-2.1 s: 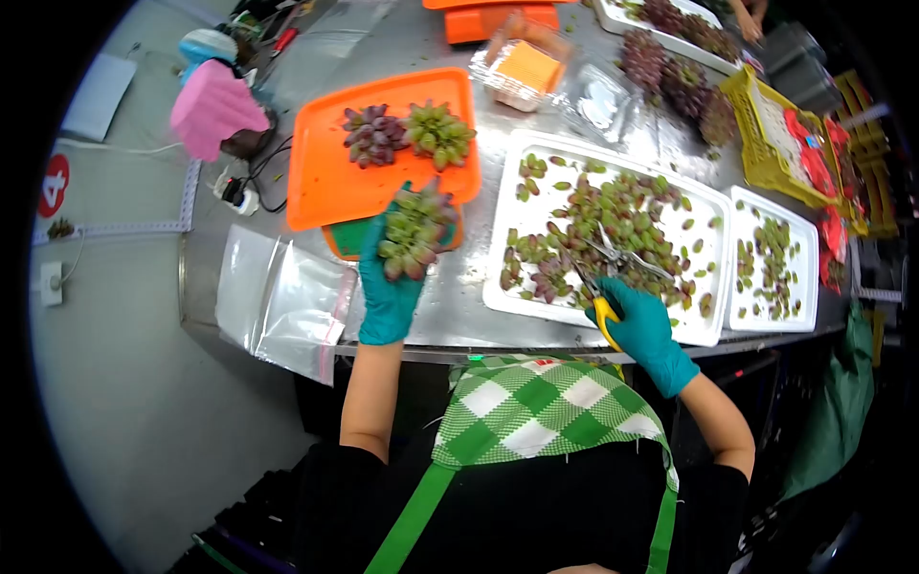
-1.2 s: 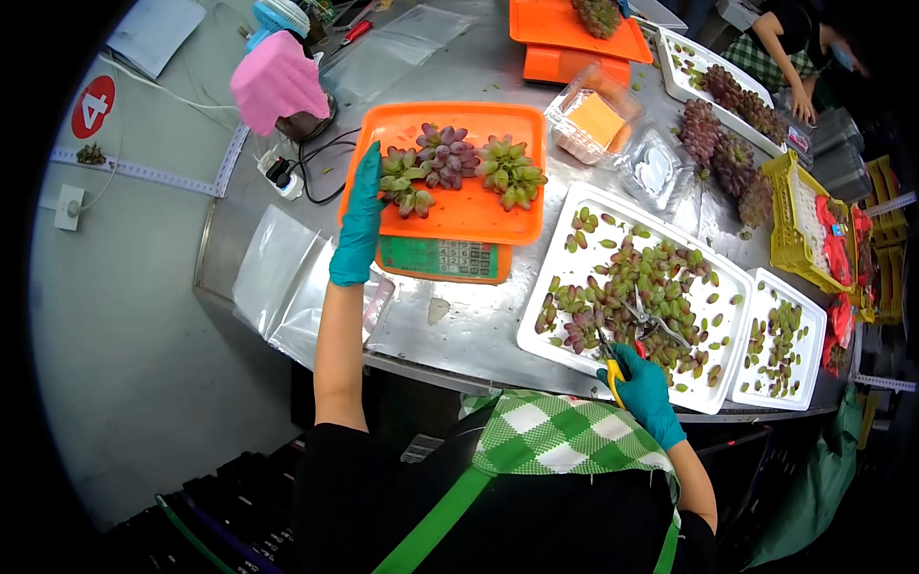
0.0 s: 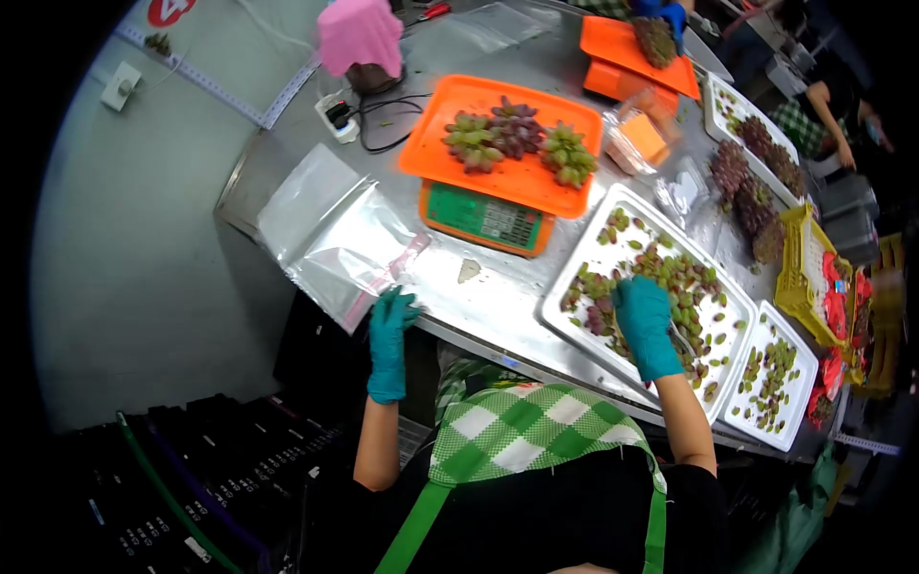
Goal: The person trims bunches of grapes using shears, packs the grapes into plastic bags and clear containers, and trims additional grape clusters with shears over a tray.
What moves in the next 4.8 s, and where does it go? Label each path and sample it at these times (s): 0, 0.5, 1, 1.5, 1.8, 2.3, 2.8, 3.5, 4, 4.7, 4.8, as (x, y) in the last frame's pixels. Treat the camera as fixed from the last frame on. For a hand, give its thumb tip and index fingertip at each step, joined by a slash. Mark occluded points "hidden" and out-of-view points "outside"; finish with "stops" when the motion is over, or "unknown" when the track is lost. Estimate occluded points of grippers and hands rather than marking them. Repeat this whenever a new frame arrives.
yellow-handled shears: (626, 324) (625, 309) (625, 309) (625, 309) (625, 309) (625, 309) (625, 309) (633, 301) (590, 208) (580, 200) (578, 202)
clear plastic bag: (337, 237) (312, 239) (281, 222) (302, 202) (344, 139) (332, 116) (322, 103) (282, 134) (294, 137) (312, 122) (308, 127)
left hand: (401, 300)/(401, 287) (349, 322)/(361, 315) (317, 257)/(314, 251) (307, 209)/(307, 202) (275, 187)/(267, 170) (266, 188)/(247, 165) (261, 146)/(255, 123) (276, 142)/(259, 128) (280, 145)/(276, 132) (290, 130)/(296, 117) (290, 140)/(290, 125)
right hand: (608, 299)/(617, 290) (352, 264)/(337, 248) (305, 247)/(299, 234) (339, 205)/(338, 189) (427, 112)/(430, 90) (453, 124)/(451, 93) (442, 172)/(461, 118) (627, 318)/(659, 300) (602, 193)/(565, 200) (589, 182)/(554, 190) (588, 183)/(553, 191)

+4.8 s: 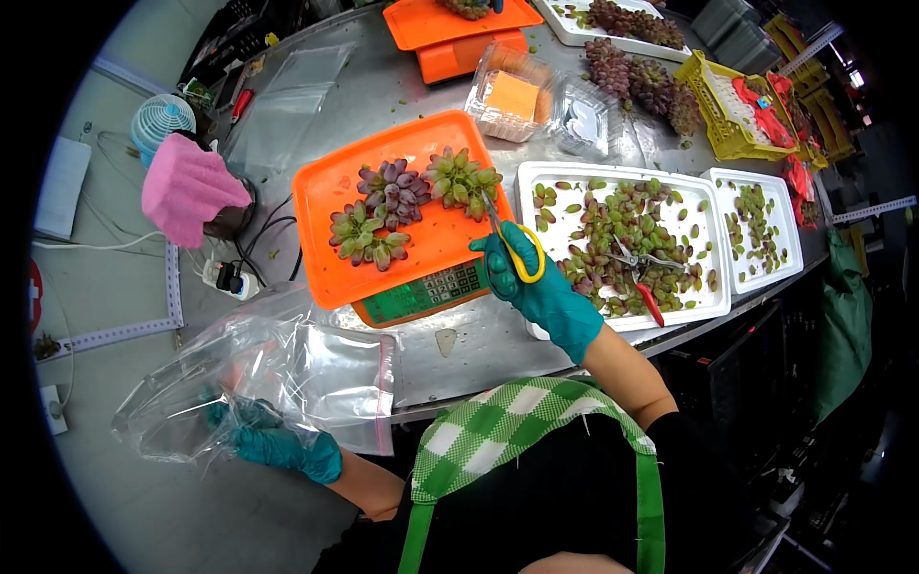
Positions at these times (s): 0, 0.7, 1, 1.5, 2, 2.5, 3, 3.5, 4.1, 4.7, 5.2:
yellow-handled shears: (510, 241) (529, 221) (485, 218) (534, 217) (607, 290) (609, 299) (609, 299) (609, 299) (609, 299) hidden hidden
clear plastic bag: (224, 382) (226, 381) (224, 391) (224, 399) (229, 400) (230, 387) (703, 411) (675, 494) (654, 529) (638, 499) (640, 488)
left hand: (225, 415)/(208, 392) (229, 410)/(225, 395) (230, 421)/(209, 397) (218, 430)/(208, 401) (222, 437)/(215, 407) (217, 432)/(207, 384) (687, 453)/(686, 398) (656, 490)/(672, 494) (654, 504)/(663, 499) (658, 480)/(663, 478) (656, 467)/(661, 466)
right hand: (509, 221)/(479, 246) (531, 227)/(534, 199) (504, 221)/(489, 193) (537, 226)/(539, 189) (606, 296)/(623, 287) (604, 354)/(616, 339) (685, 442)/(694, 435) (651, 519)/(655, 503) (656, 525)/(665, 518) outside outside

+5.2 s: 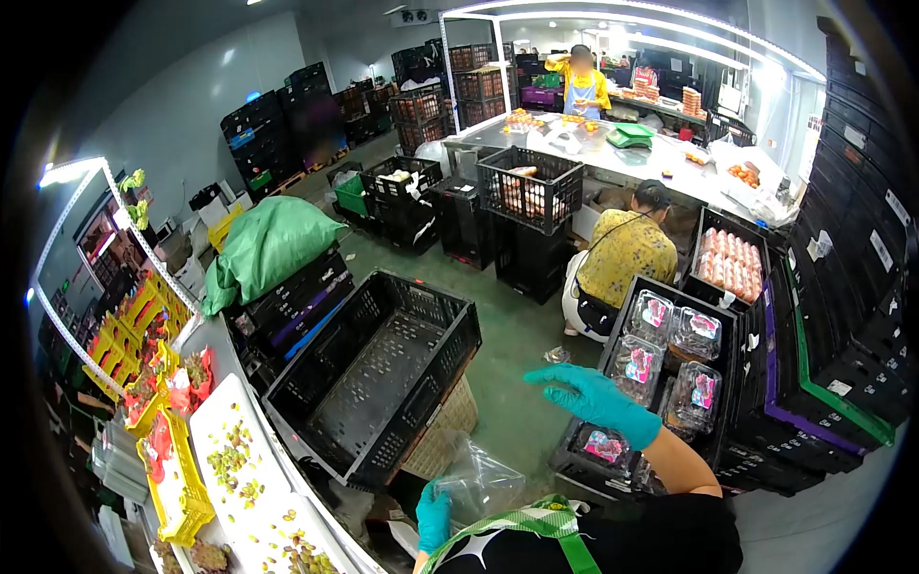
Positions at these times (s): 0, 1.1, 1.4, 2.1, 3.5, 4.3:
clear plastic bag: (478, 479) (485, 480) (484, 481) (482, 484) (477, 483) (450, 485)
left hand: (446, 491)/(443, 480) (450, 494)/(445, 484) (450, 496)/(444, 487) (449, 497)/(445, 489) (446, 498)/(442, 487) (409, 495)/(410, 482)
right hand: (547, 396)/(534, 377) (547, 402)/(539, 388) (543, 402)/(537, 389) (531, 406)/(526, 393) (521, 408)/(516, 393) (576, 413)/(580, 397)

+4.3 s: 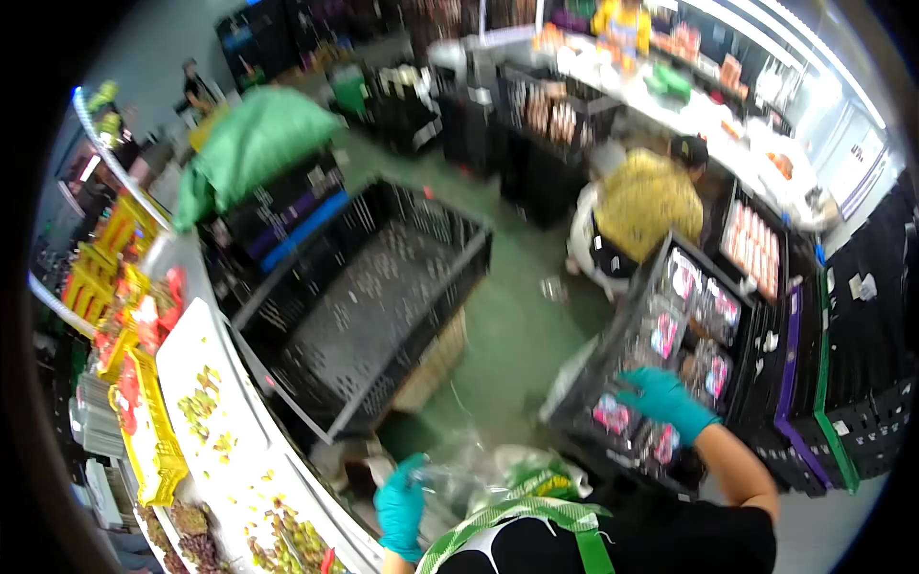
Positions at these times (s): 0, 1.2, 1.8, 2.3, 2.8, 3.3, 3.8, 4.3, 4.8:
clear plastic bag: (467, 469) (454, 412) (463, 447) (409, 517) outside outside hidden hidden hidden
left hand: (417, 481)/(418, 464) (433, 412)/(433, 422) (443, 463)/(432, 452) (411, 561)/(370, 543) outside outside unknown
right hand: (620, 396)/(622, 375) (581, 386)/(588, 376) (529, 417)/(509, 400) (438, 549)/(422, 548) outside outside unknown

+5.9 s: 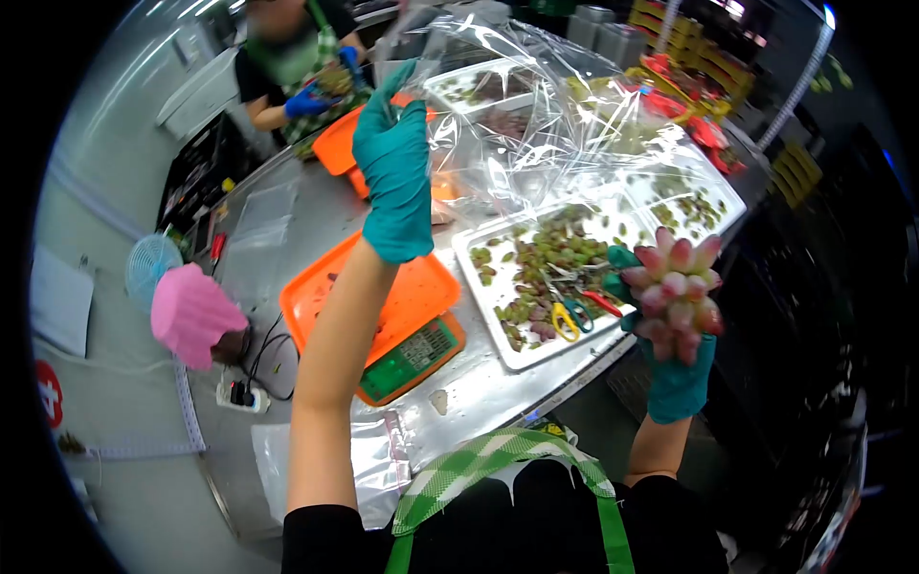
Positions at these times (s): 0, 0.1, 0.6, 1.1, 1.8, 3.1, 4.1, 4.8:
green grape bunch: (675, 293) (710, 328) (627, 268) (602, 247) (570, 218) (339, 297) (234, 426) (224, 391)
purple grape bunch: (358, 286) (358, 286) (358, 286) (358, 286) (358, 286) hidden (352, 281) (410, 242)
clear plastic bag: (538, 122) (570, 131) (618, 262) (610, 256) (600, 258) (410, 320) (304, 423) (295, 385)
left hand: (417, 103)/(403, 69) (471, 87)/(469, 56) (614, 217)/(617, 196) (614, 324)/(645, 289) (623, 344)/(657, 314) (306, 306)/(332, 272) (220, 439)/(215, 418) (201, 395)/(209, 365)
right hand: (688, 266)/(653, 237) (727, 294)/(679, 258) (652, 261)/(639, 250) (633, 243)/(607, 225) (614, 230)/(588, 223) (343, 305)/(330, 293) (342, 295)/(355, 262) (419, 231)/(392, 228)

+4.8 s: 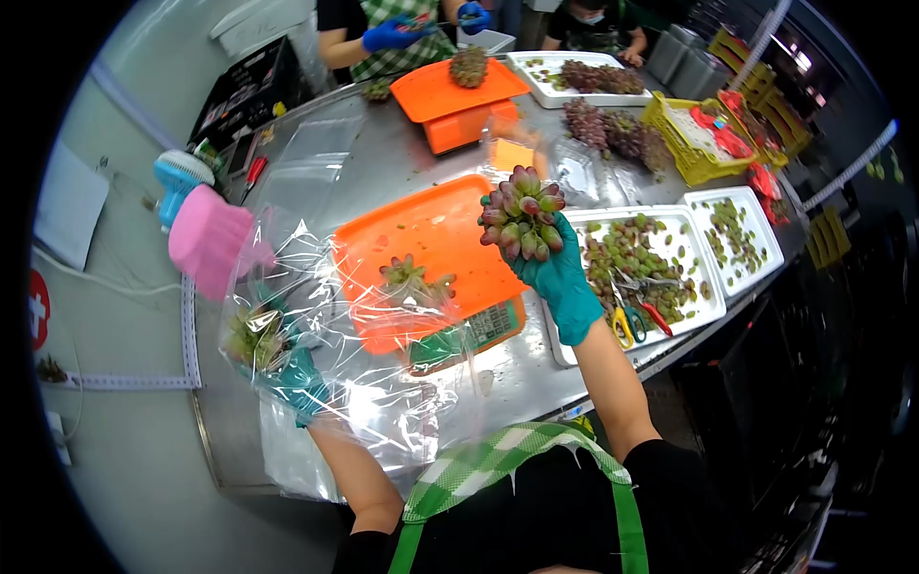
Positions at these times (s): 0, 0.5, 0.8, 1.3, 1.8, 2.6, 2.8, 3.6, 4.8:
green grape bunch: (258, 339) (414, 194) (541, 217) (575, 239) (600, 287) (600, 341) (588, 326) (430, 393) (291, 440)
purple grape bunch: (523, 215) (670, 338) (663, 377) (656, 365) (660, 340) (645, 322) (652, 320) (455, 356) (276, 404)
clear plastic bag: (352, 344) (503, 250) (595, 263) (630, 312) (656, 345) (653, 371) (653, 366) (505, 387) (359, 406)
left hand: (229, 340)/(244, 304) (358, 191)/(395, 160) (498, 190)/(530, 172) (549, 211)/(578, 207) (581, 258)/(607, 258) (577, 308)/(611, 303) (565, 299)/(601, 289) (395, 375)/(424, 344) (273, 427)/(269, 397)
right hand: (546, 208)/(511, 195) (690, 317)/(677, 321) (680, 349)/(666, 331) (667, 353)/(651, 320) (683, 334)/(674, 311) (647, 329)/(682, 299) (649, 338)/(683, 296) (487, 388)/(479, 314) (384, 295)/(385, 277)

